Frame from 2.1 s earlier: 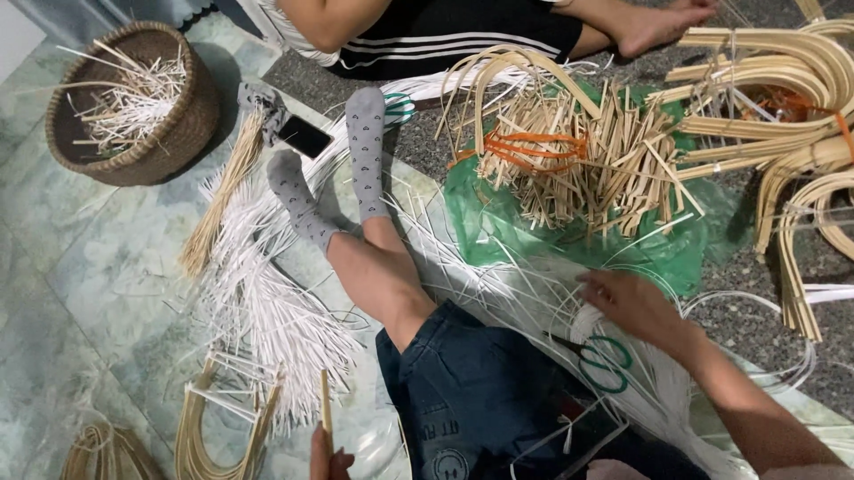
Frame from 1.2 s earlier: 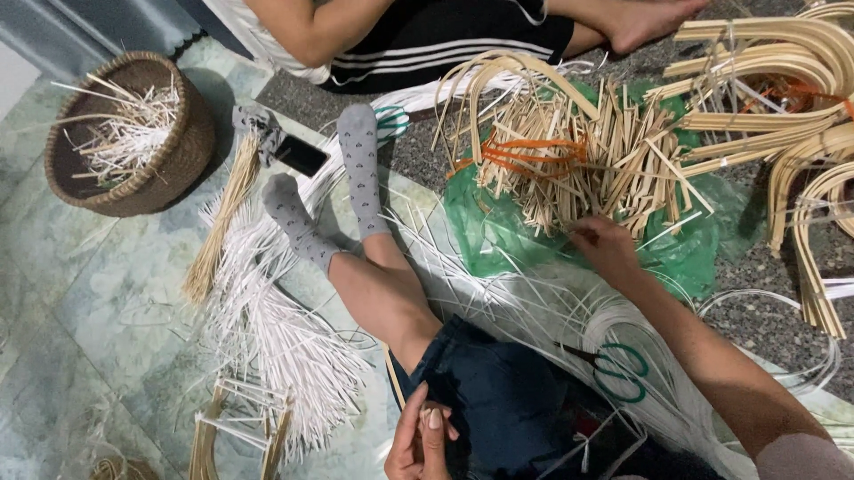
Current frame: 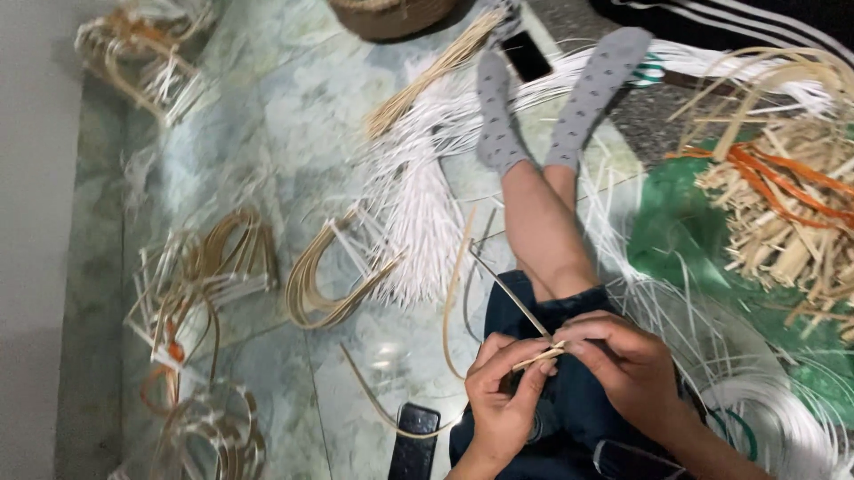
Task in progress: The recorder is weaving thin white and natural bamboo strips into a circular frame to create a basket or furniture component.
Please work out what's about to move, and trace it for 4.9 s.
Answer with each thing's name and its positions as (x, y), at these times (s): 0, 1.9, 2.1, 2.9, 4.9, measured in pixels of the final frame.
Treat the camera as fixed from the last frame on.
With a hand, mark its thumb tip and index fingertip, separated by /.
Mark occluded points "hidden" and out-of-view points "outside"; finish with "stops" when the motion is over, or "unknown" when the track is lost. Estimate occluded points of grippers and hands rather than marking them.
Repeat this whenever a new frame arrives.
long curved bamboo strip: (447, 333) hidden (461, 301) (446, 320) (402, 263)
short bamboo stick: (511, 295) hidden (525, 214) (516, 233) (468, 368)
left hand: (548, 360)/(546, 342) outside outside outside (481, 374)/(480, 362)

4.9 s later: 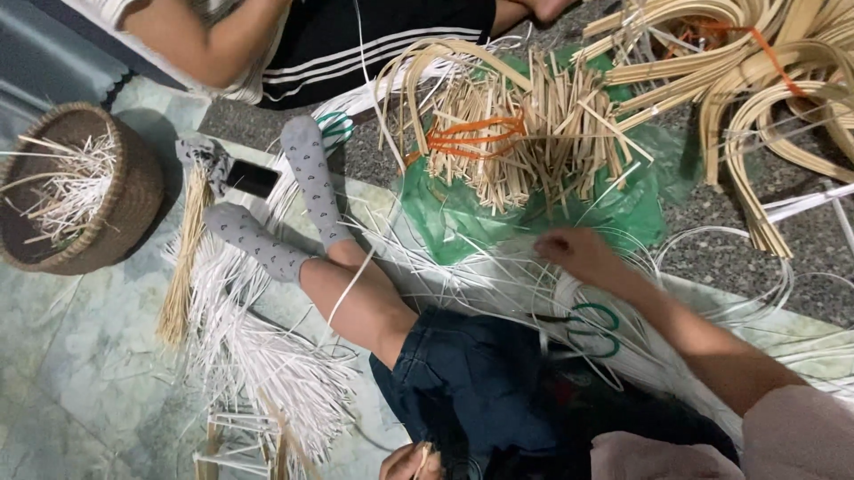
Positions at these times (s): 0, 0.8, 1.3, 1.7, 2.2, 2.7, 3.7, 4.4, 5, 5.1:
long curved bamboo strip: (291, 437) (316, 448) (309, 453) (312, 449) (310, 452) (319, 457) outside outside (347, 446) (345, 448)
short bamboo stick: (422, 461) (406, 463) (400, 460) (399, 466) (395, 465) (400, 459) hidden (445, 434) (403, 431) (402, 430)
long white binding strip: (534, 264) (427, 96) (567, 227) (398, 273) (532, 207) hidden hidden (440, 392) (431, 375) (432, 373)
left hand: (435, 454)/(427, 445) (422, 455)/(413, 446) (413, 457)/(405, 449) (410, 463)/(402, 456) (408, 461)/(400, 455) (415, 453)/(405, 447) (383, 419)/(374, 407) (461, 419)/(456, 408) (416, 424)/(401, 415) (415, 425)/(399, 415)
right hand: (534, 258)/(536, 253) (447, 141)/(449, 156) (485, 289)/(492, 273) (459, 243)/(465, 236) (572, 231)/(581, 226) unknown

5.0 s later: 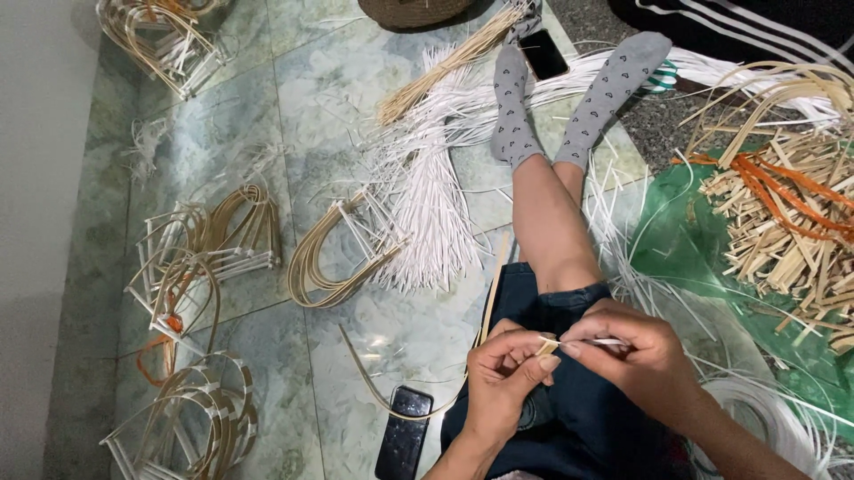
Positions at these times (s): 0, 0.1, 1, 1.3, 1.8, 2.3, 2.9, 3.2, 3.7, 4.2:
long curved bamboo strip: (486, 317) (484, 318) (434, 344) (446, 336) (439, 335) (426, 339) (404, 334) (370, 338) (396, 330) (378, 325)
short bamboo stick: (538, 353) (539, 352) (530, 349) (550, 366) (529, 357) (536, 351) (542, 347) (546, 345) hidden hidden
long white binding strip: (603, 343) (605, 342) (578, 347) (597, 334) (581, 352) (583, 364) (575, 362) (567, 376) (575, 379) (568, 352)
left hand: (552, 360)/(549, 342) (552, 360)/(549, 341) (553, 353)/(554, 336) (576, 378)/(577, 367) (563, 365)/(558, 359) (560, 358)/(564, 350) (572, 389)/(579, 375) (547, 360)/(555, 350) (552, 373)/(560, 362) (566, 394)/(550, 375)
right hand: (571, 350)/(569, 341) (570, 351)/(568, 343) (575, 357)/(575, 343) (576, 355)/(583, 342) (603, 362)/(598, 345) (587, 382)/(607, 388) (569, 327)/(567, 349) (580, 409)/(571, 411) (581, 385)/(575, 393) (586, 342)/(581, 358)

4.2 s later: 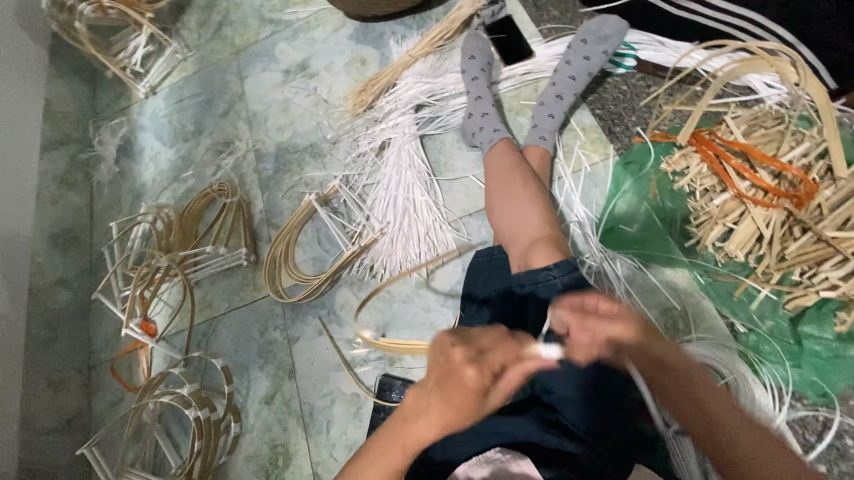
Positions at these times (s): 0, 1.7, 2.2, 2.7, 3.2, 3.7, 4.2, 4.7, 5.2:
long curved bamboo strip: (360, 313) hidden hidden hidden (548, 214) (559, 218) (560, 207) (560, 216) (549, 219)
short bamboo stick: hidden hidden hidden hidden hidden (552, 311) (594, 240) (537, 299) (582, 251)
long white binding strip: (547, 328) (669, 276) (606, 274) (540, 271) (535, 319) (537, 287) (540, 305) (527, 283) (567, 255)
right hand: (564, 319)/(560, 335) (769, 280)/(746, 288) unknown

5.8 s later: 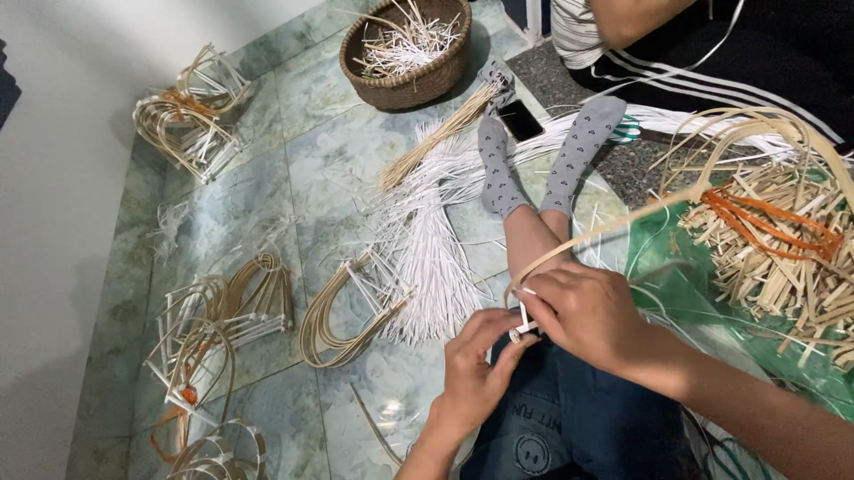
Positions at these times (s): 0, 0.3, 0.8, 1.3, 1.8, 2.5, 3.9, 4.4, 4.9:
long curved bamboo strip: (547, 256) (530, 265) (544, 255) (535, 262) (539, 256) (482, 257) (554, 275) (535, 286) (510, 273)
short bamboo stick: (528, 328) (561, 299) (568, 267) (538, 330) (557, 265) (572, 318) (636, 359) (608, 389) (594, 292)
long white binding strip: (523, 313) (549, 280) (528, 339) (527, 309) (561, 331) (566, 343) (574, 338) (587, 343) (572, 394)
left hand: (526, 343)/(525, 324) (506, 334)/(507, 323) (510, 338)/(513, 318) (526, 341)/(524, 323) (496, 325)/(498, 321) (518, 341)/(524, 332) (536, 383)/(541, 379) (543, 398)/(548, 384) (516, 354)/(528, 323)
right hand: (525, 297)/(527, 292) (593, 240)/(595, 241) (539, 359)/(533, 343) (534, 296)/(539, 292) (610, 290)/(603, 278) (594, 356)/(581, 339) (615, 320)/(607, 343) (623, 314)/(615, 326) (608, 465)/outside

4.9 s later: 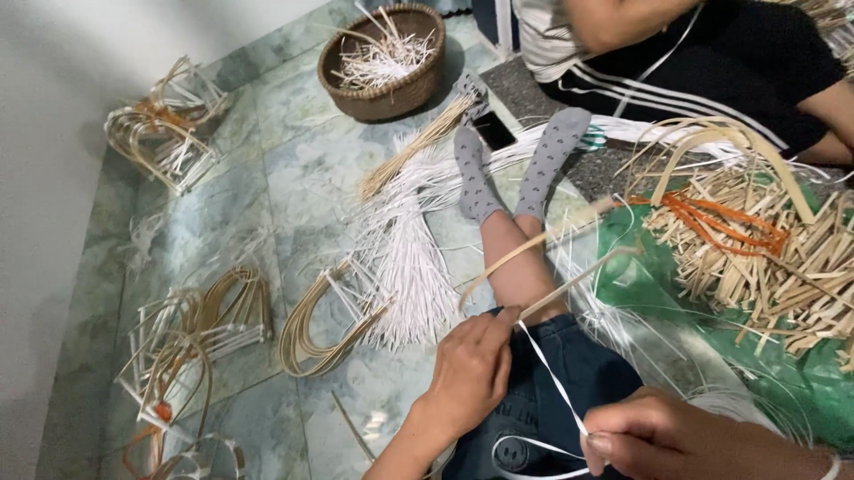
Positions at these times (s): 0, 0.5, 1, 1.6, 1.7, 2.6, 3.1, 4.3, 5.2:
long curved bamboo strip: (494, 267) (422, 226) (512, 240) (518, 275) (532, 273) (506, 274) (502, 265) (504, 286) (456, 287)
short bamboo stick: (574, 281) (390, 246) (601, 268) (645, 363) (605, 335) (599, 359) (591, 356) (614, 339) (561, 361)
long white binding strip: (556, 380) (609, 319) (568, 324) (567, 316) (549, 322) (574, 312) (581, 312) (558, 323) (535, 328)
left hand: (502, 345)/(512, 314) (377, 292)/(380, 276) (519, 322)/(532, 299) (559, 383)/(551, 365) (532, 359)/(532, 345) (545, 373)/(547, 356) (552, 371)/(553, 351) (541, 359)/(534, 342) (499, 372)/(503, 359)
right hand: (594, 446)/(616, 477) (793, 368)/(777, 359) (594, 344)/(581, 301) (589, 264)/(586, 264) (570, 321)/(570, 326) (598, 292)/(590, 301) (603, 292)/(597, 305) (572, 316)/(570, 324) (576, 314)/(579, 324)

